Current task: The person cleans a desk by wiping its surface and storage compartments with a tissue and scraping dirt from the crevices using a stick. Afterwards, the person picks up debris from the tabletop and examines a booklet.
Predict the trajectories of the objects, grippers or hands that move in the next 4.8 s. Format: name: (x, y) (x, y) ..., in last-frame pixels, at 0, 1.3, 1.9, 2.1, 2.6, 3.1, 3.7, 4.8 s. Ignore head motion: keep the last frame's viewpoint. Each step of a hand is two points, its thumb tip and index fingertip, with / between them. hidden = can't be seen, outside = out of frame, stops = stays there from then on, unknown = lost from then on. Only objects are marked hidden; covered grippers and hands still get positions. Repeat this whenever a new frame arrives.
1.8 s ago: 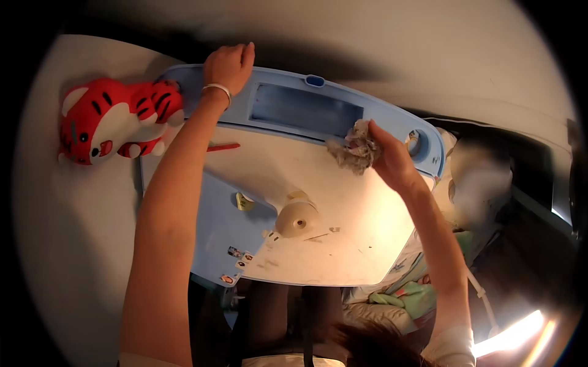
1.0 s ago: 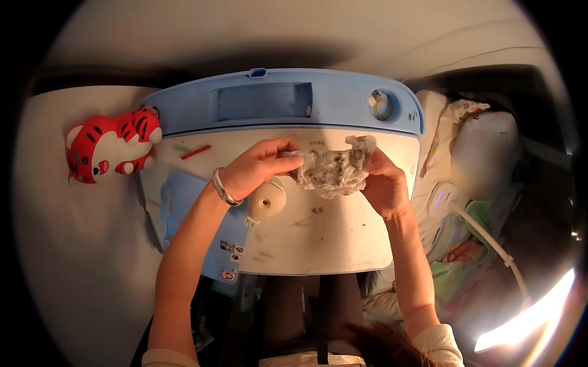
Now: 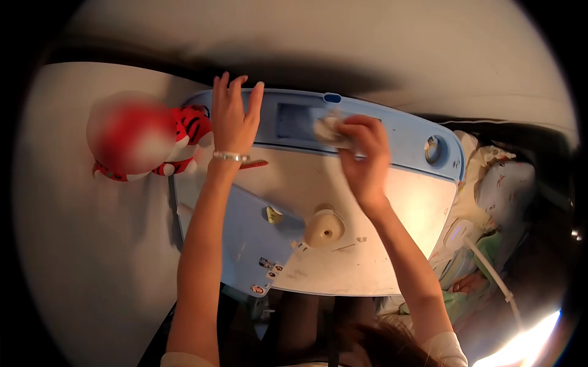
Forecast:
crumpled dirty tissue: (332, 130) (329, 126) (285, 113) (282, 115) (280, 131) (280, 132) (280, 133) (292, 133)
left hand: (262, 88)/(246, 76) (268, 86)/(257, 86) stops
right hand: (342, 141)/(342, 128) (345, 133)/(340, 127) (283, 125)/(289, 114) (286, 127)/(284, 112) (284, 134)/(284, 133) (307, 136)/(311, 137) (284, 136)/(287, 134) (297, 141)/(306, 140)

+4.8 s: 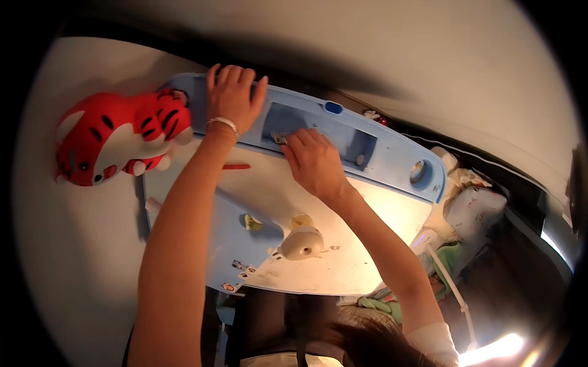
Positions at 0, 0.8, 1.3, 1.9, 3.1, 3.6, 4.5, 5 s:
crumpled dirty tissue: (280, 139) (346, 159) (364, 207) (370, 238) (362, 177) (371, 181) (388, 189) (364, 216)
left hand: (261, 79)/(251, 78) (263, 80)/(250, 81) (263, 79)/(250, 79) (262, 79)/(249, 81) (263, 80)/(250, 81) (262, 80)/(250, 82) (261, 79)/(249, 79) (296, 110)/(291, 92)
right hand: (286, 149)/(294, 149) (347, 162)/(356, 163) (366, 188)/(365, 199) (377, 223)/(364, 217) (377, 188)/(369, 175) (359, 164)/(359, 164) (388, 175)/(377, 182) (384, 205)/(366, 191)

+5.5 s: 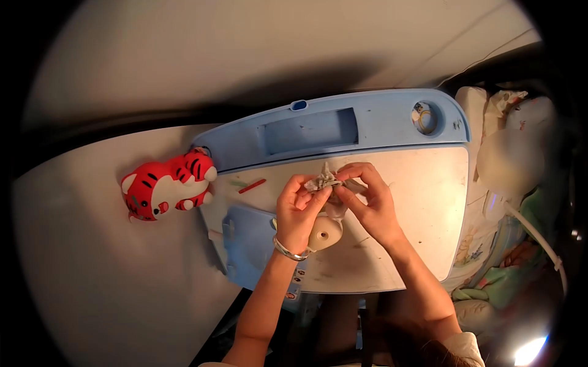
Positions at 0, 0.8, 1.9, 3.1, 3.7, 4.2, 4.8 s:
crumpled dirty tissue: (328, 183) (278, 127) (276, 133) (304, 124) (311, 127) (330, 122) (346, 120)
left hand: (325, 189)/(319, 176) (277, 134)/(273, 130) (275, 144)/(275, 130) (307, 122)/(303, 120) (309, 131)/(306, 122) (334, 122)/(323, 115) (346, 123)/(345, 112)
right hand: (339, 188)/(339, 178) (428, 168)/(429, 162) stops

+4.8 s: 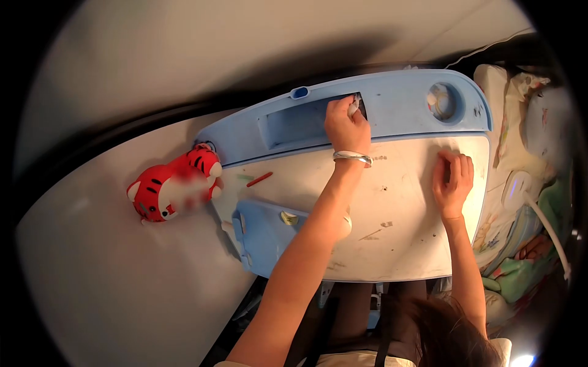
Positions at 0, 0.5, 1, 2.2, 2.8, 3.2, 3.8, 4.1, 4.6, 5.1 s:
crumpled dirty tissue: (354, 106) (356, 107) (347, 108) (361, 119) (359, 124) (346, 116) (352, 184) (359, 176) (352, 181) (356, 160)
left hand: (353, 108)/(352, 97) (349, 120)/(359, 104) (340, 116)/(341, 109) (353, 120)/(358, 119) (351, 119)/(356, 121) (337, 114)/(350, 109) (341, 181)/(359, 175) (341, 181)/(346, 167) (345, 166)/(350, 163) (271, 142)/(275, 138)

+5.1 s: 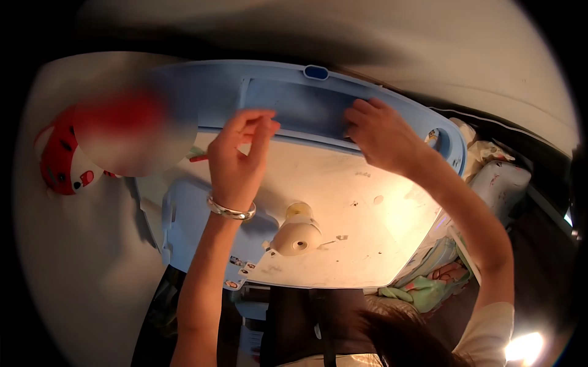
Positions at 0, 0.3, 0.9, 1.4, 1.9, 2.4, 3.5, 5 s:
crumpled dirty tissue: (354, 173) (357, 160) (361, 139) (361, 138) (358, 139) (400, 155) (370, 182) (349, 206)
left hand: (268, 119)/(271, 114) (219, 122)/(222, 117) (207, 153)/(213, 146) (227, 151)/(232, 146) (234, 156)/(240, 149) (269, 159)/(273, 157) (360, 194)/(363, 181) (249, 192)/(251, 179)
right hand: (361, 143)/(359, 139) (368, 144)/(371, 143) (368, 133)/(367, 138) (376, 136)/(372, 138) (365, 150)/(363, 138) (392, 161)/(389, 151) (385, 184)/(388, 170) (356, 216)/(349, 207)

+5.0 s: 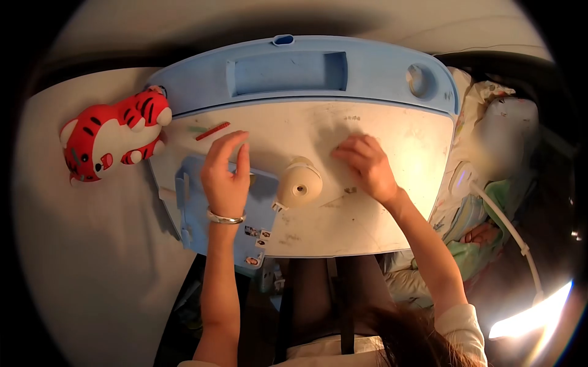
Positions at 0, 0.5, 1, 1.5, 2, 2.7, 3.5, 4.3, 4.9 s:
crumpled dirty tissue: (344, 150) (367, 176) (375, 180) stops
thin small stick: (333, 199) (333, 199) hidden hidden hidden (358, 126) hidden hidden hidden
left hand: (243, 144)/(242, 132) (336, 220)/(340, 214) (329, 211)/(330, 208) (316, 218)/(316, 214) (307, 218)/(307, 209) (306, 155)/(305, 138) (290, 110)/(299, 89) (298, 110)/(298, 89) (300, 109)/(299, 89)
right hand: (355, 160)/(343, 149) (369, 198)/(367, 187) (370, 199)/(370, 188) (353, 215)/(348, 198) (327, 214)/(330, 214) (365, 138)/(368, 133) (309, 108)/(314, 108) (328, 107)/(334, 104) (337, 104)/(342, 106)

